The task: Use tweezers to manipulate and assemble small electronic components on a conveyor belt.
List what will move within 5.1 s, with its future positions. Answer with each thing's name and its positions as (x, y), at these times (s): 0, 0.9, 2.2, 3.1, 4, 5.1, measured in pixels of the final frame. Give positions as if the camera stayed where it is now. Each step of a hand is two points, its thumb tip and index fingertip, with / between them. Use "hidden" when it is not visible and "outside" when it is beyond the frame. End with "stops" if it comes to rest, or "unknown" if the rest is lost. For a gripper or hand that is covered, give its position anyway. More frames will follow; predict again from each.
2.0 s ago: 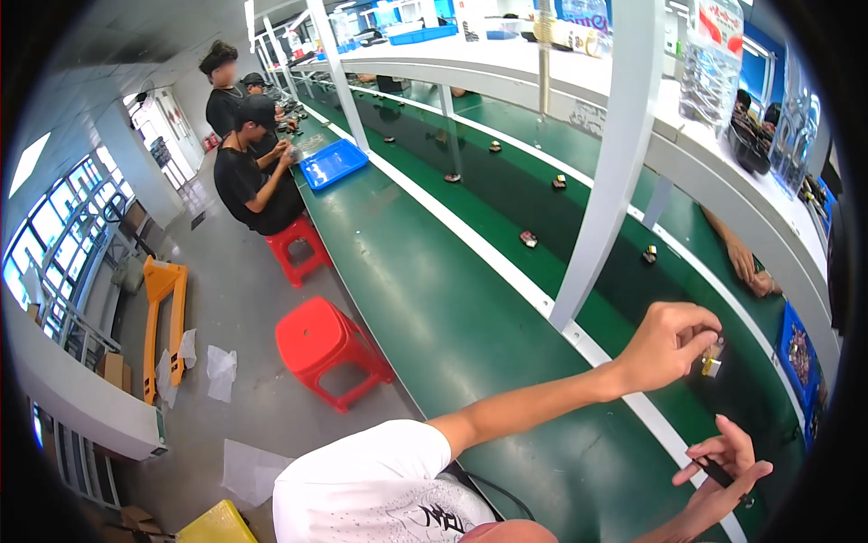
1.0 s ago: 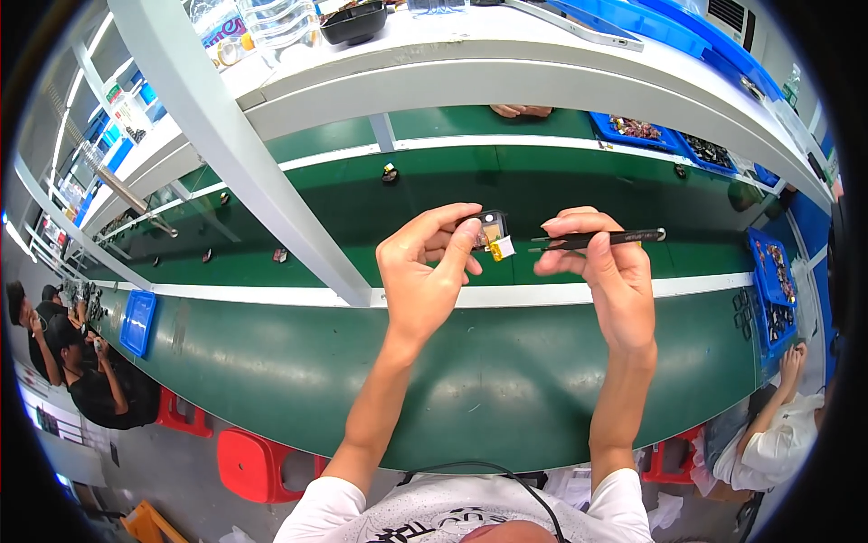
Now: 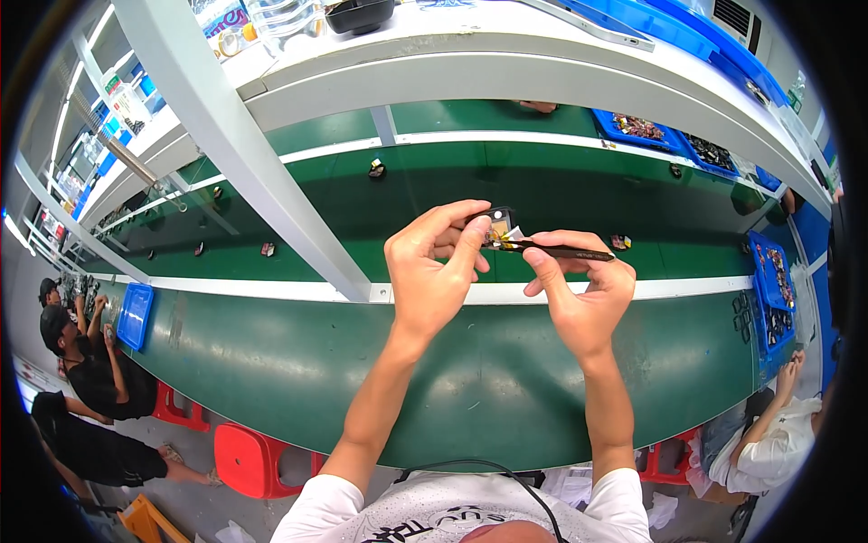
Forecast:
black tweezers: (553, 250) (570, 231) (573, 229) (570, 231) (568, 231) (573, 253)
small black electronic module with yellow-taped battery: (499, 227) (507, 226) (513, 223) (514, 231) (511, 230) (512, 240)
left hand: (484, 221)/(484, 203) (494, 224)/(493, 204) (498, 222)/(497, 202) (499, 227)/(503, 208) (493, 226)/(498, 207) (492, 222)/(505, 217)
right hand: (531, 253)/(535, 241) (548, 232)/(548, 223) (557, 229)/(559, 220) (552, 234)/(551, 227) (547, 234)/(546, 229) (539, 253)/(549, 245)

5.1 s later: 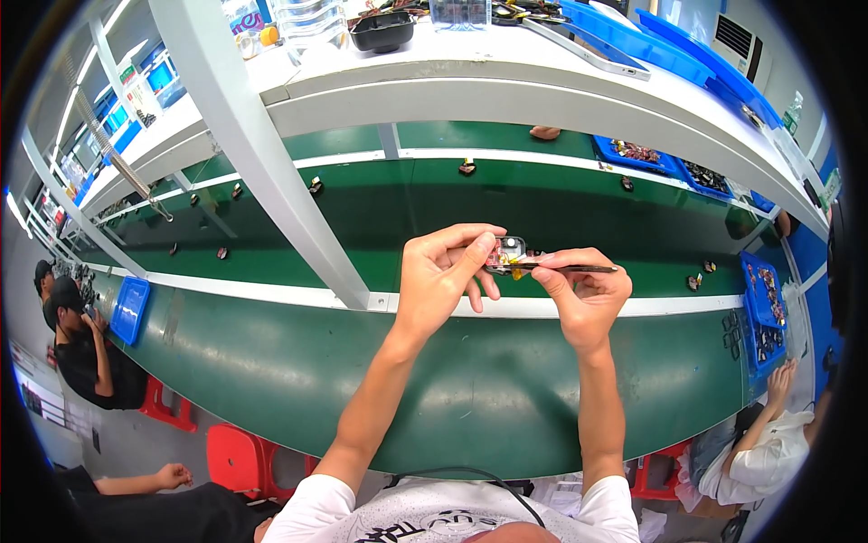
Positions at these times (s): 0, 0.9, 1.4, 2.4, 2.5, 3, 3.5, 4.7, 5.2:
black tweezers: (566, 267) (554, 278) (552, 281) (546, 303) (545, 303) (609, 248) (616, 235) (629, 277) (632, 295)
small black electronic module with yellow-taped battery: (509, 254) (503, 254) (503, 256) (507, 255) (509, 251) (474, 232) (428, 253) (384, 276) (384, 276)
left hand: (491, 236)/(503, 232) (485, 236)/(493, 229) (483, 236)/(491, 230) (499, 252)/(502, 229) (501, 250)/(503, 229) (462, 228)/(463, 219) (421, 249)/(412, 242) (134, 312)/(82, 317) (435, 278)/(433, 272)
right hand: (534, 267)/(543, 260) (520, 273)/(523, 273) (520, 274)/(529, 267) (529, 283)/(524, 289) (527, 279)/(524, 287) (587, 245)/(593, 236) (601, 233)/(604, 231) (642, 231)/(613, 271) (645, 247)/(611, 292)

